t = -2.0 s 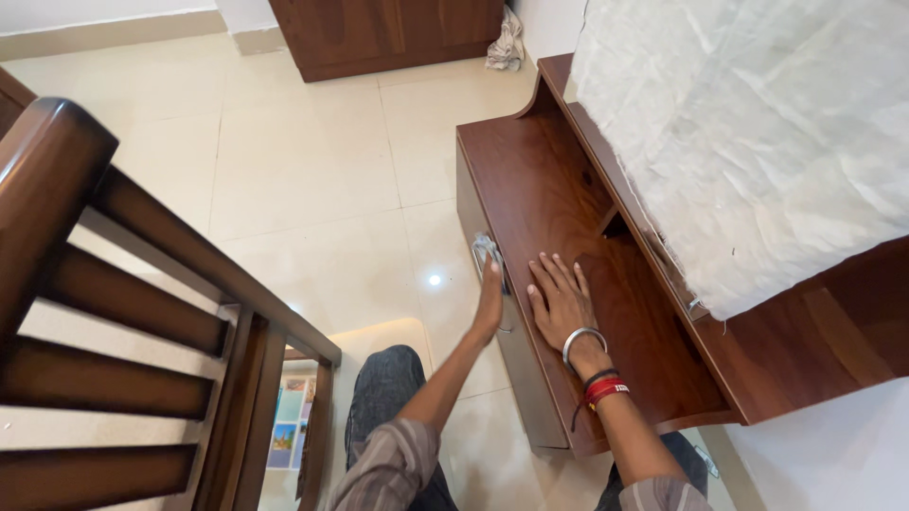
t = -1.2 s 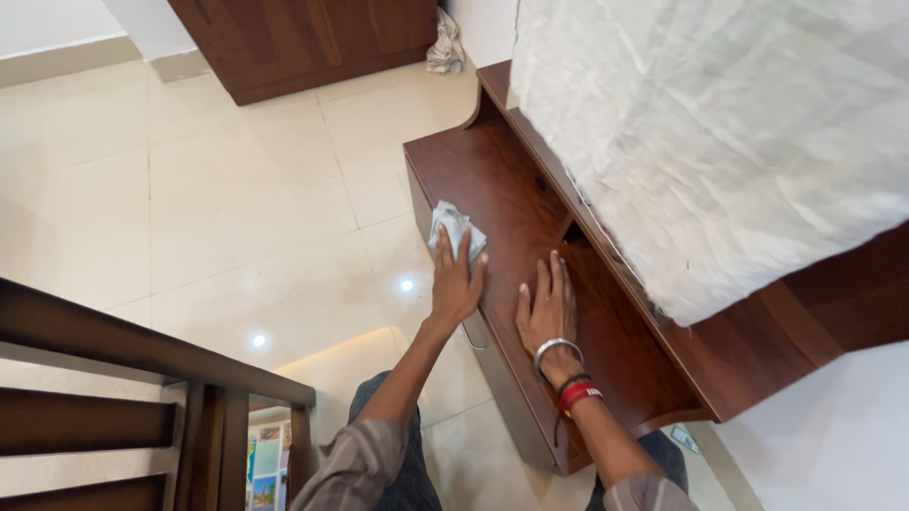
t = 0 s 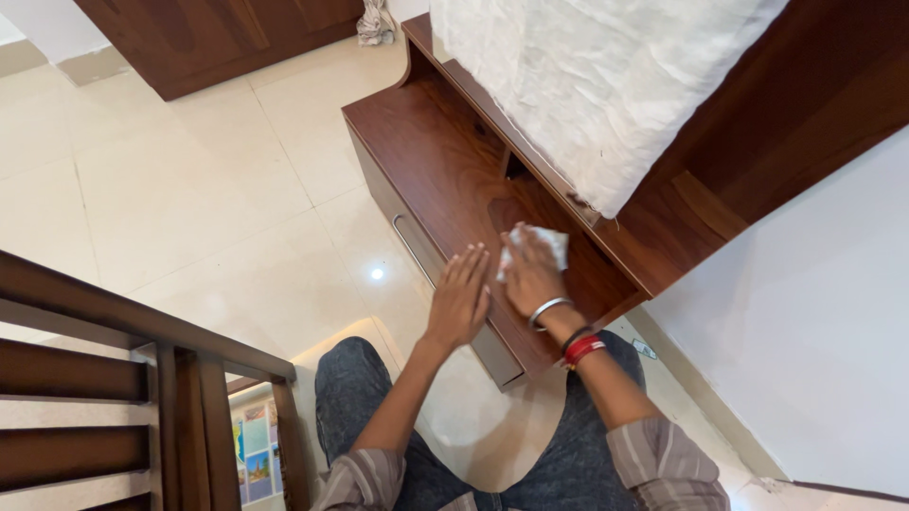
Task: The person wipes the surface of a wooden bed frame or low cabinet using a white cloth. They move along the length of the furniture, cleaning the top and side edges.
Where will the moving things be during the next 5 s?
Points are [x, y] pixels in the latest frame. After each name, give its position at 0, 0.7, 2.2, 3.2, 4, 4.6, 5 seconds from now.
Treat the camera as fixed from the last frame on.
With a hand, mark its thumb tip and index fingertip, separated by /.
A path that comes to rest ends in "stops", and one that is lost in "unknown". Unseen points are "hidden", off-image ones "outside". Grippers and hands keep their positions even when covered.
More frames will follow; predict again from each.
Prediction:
small white wiping cloth: [535, 250] [506, 297] [544, 267] [509, 272] [505, 244] [463, 200] [483, 226]
left hand: [489, 288]/[487, 252] [489, 248]/[491, 219] [487, 250]/[493, 229] [479, 245]/[469, 214] [500, 249]/[504, 215] [465, 210]/[464, 177] [493, 242]/[483, 213]
right hand: [505, 263]/[509, 233] [493, 311]/[496, 277] [529, 276]/[543, 243] [495, 289]/[498, 251] [528, 247]/[527, 218] [540, 284]/[528, 273] [519, 251]/[513, 237]

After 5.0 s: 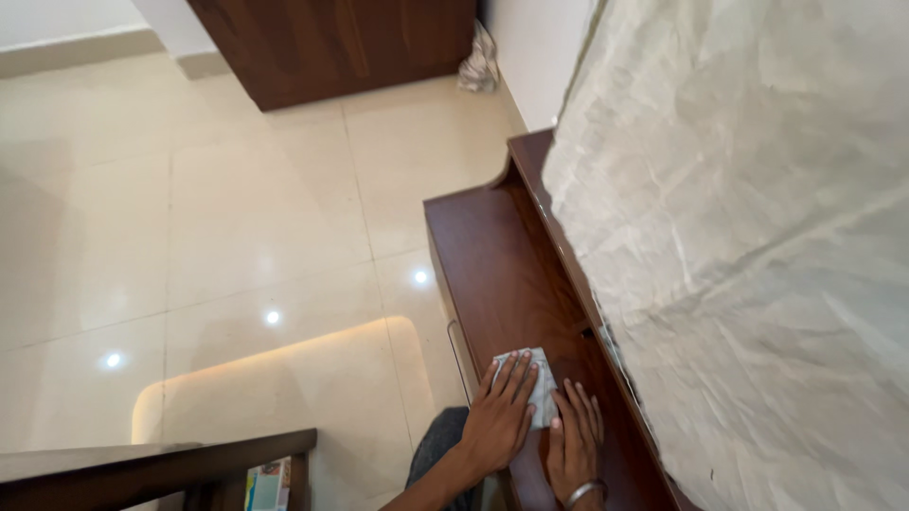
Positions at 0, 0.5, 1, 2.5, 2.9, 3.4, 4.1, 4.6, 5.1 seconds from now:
small white wiping cloth: [527, 383] [463, 230] [489, 283] [526, 291] [507, 237] [526, 296] [538, 418] [551, 385] [501, 343]
left hand: [532, 408]/[532, 366] [472, 244]/[462, 215] [492, 299]/[489, 266] [530, 309]/[527, 270] [523, 248]/[510, 218] [539, 310]/[533, 273] [543, 444]/[550, 401] [560, 410]/[560, 366] [514, 363]/[503, 319]
right hand: [558, 420]/[556, 393] [557, 423]/[557, 403] [555, 419]/[558, 400] [548, 426]/[548, 409] [546, 426]/[547, 406] [552, 423]/[554, 407] [583, 426]/[585, 409] [556, 510]/[570, 486] outside/[594, 505]

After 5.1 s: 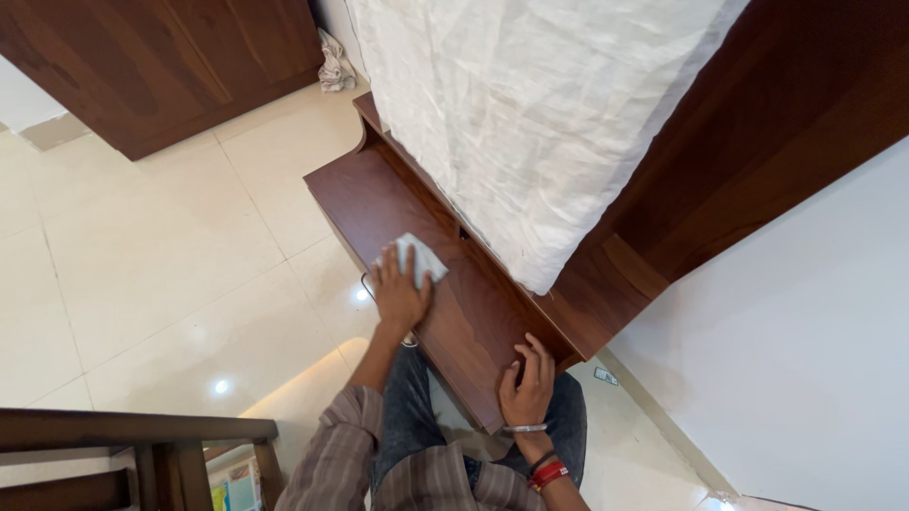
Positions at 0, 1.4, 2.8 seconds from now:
small white wiping cloth: [413, 263] [515, 351] [464, 320]
left hand: [428, 274]/[408, 244] [523, 385]/[531, 341] [474, 343]/[471, 303]
right hand: [518, 363]/[519, 346] [526, 378]/[521, 363] [500, 360]/[510, 334]

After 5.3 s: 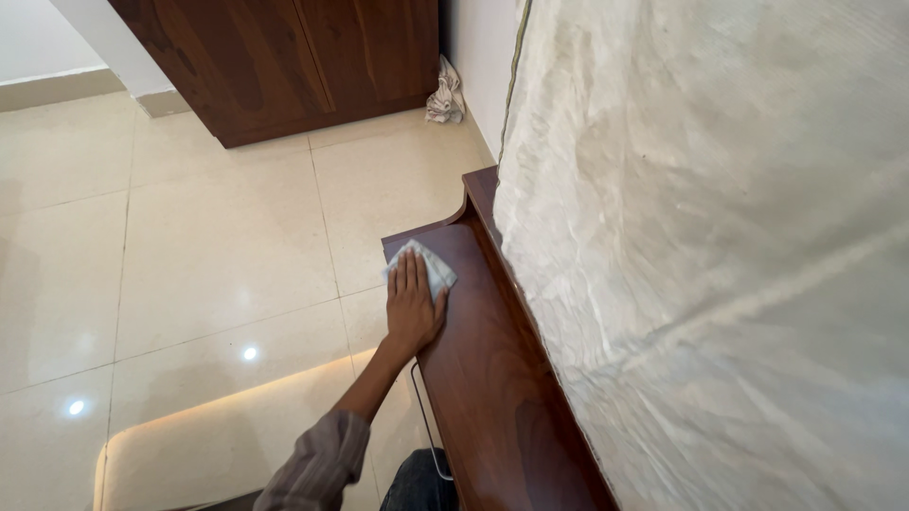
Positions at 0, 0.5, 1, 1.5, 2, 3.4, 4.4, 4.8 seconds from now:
small white wiping cloth: [422, 270] [449, 230] [498, 325] [486, 278] [543, 433] [498, 483] outside outside
left hand: [445, 289]/[417, 255] [474, 245]/[443, 207] [504, 343]/[502, 299] [501, 297]/[492, 259] [546, 468]/[550, 415] outside/[510, 468] outside outside

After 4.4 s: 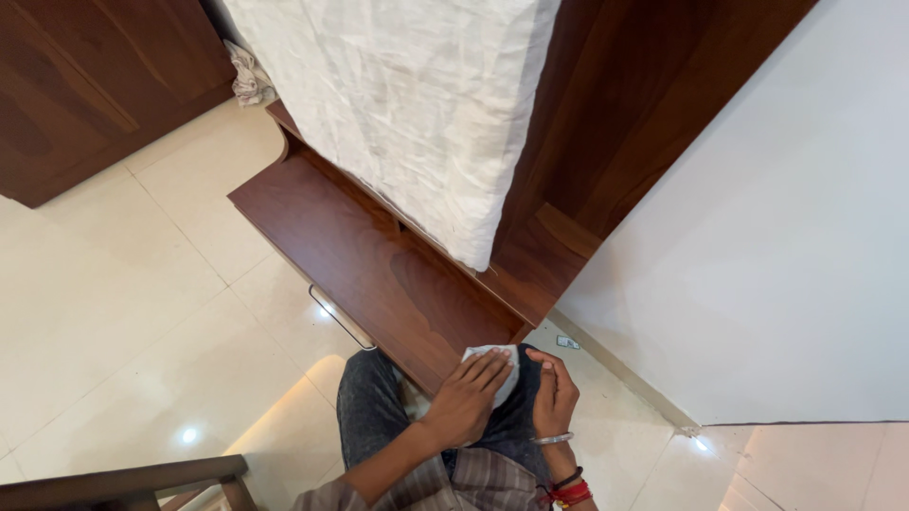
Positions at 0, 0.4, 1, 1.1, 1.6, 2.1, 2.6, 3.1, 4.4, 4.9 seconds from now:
small white wiping cloth: [493, 369] [504, 354] [451, 368] [439, 369] [433, 334] [406, 302] [430, 329] [360, 268] [298, 226] [266, 187]
left hand: [487, 402]/[508, 359] [504, 387]/[527, 344] [459, 395]/[458, 350] [450, 392]/[441, 348] [454, 378]/[444, 331] [418, 342]/[409, 309] [437, 357]/[431, 319] [375, 286]/[360, 258] [314, 239]/[288, 220] [283, 196]/[254, 182]
right hand: [547, 361]/[532, 353] [550, 359]/[537, 350] [505, 372]/[498, 363] [482, 374]/[476, 361] [440, 346]/[435, 319] [408, 318]/[408, 291] [464, 348]/[463, 315] [471, 341]/[467, 315] [481, 347]/[478, 322] [480, 348]/[478, 324]

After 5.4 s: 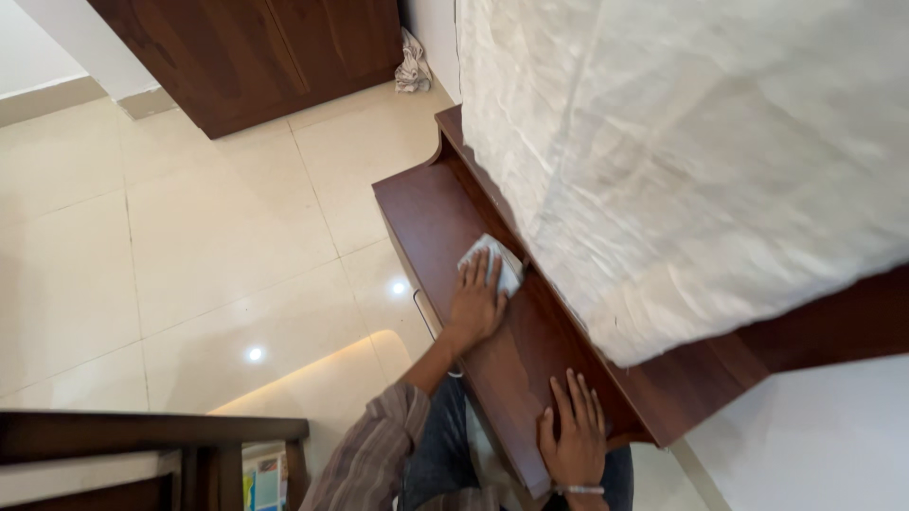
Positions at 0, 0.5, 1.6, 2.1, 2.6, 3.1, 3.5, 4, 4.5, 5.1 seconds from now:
small white wiping cloth: [493, 265] [500, 348] [515, 364] [569, 432] [583, 441] [512, 440] [467, 293] [523, 431] [430, 256] [439, 239]
left hand: [505, 291]/[495, 255] [502, 379]/[499, 335] [518, 399]/[521, 354] [564, 474]/[582, 430] [577, 491]/[601, 448] [512, 473]/[522, 426] [479, 319]/[470, 285] [525, 463]/[534, 421] [440, 276]/[434, 248] [448, 259]/[441, 231]
right hand: [551, 408]/[557, 378] [560, 409]/[566, 379] [609, 474]/[603, 450] [584, 470]/[613, 438] [585, 510]/[595, 485] [549, 469]/[546, 445] [552, 425]/[551, 403] [560, 417]/[561, 400] stops

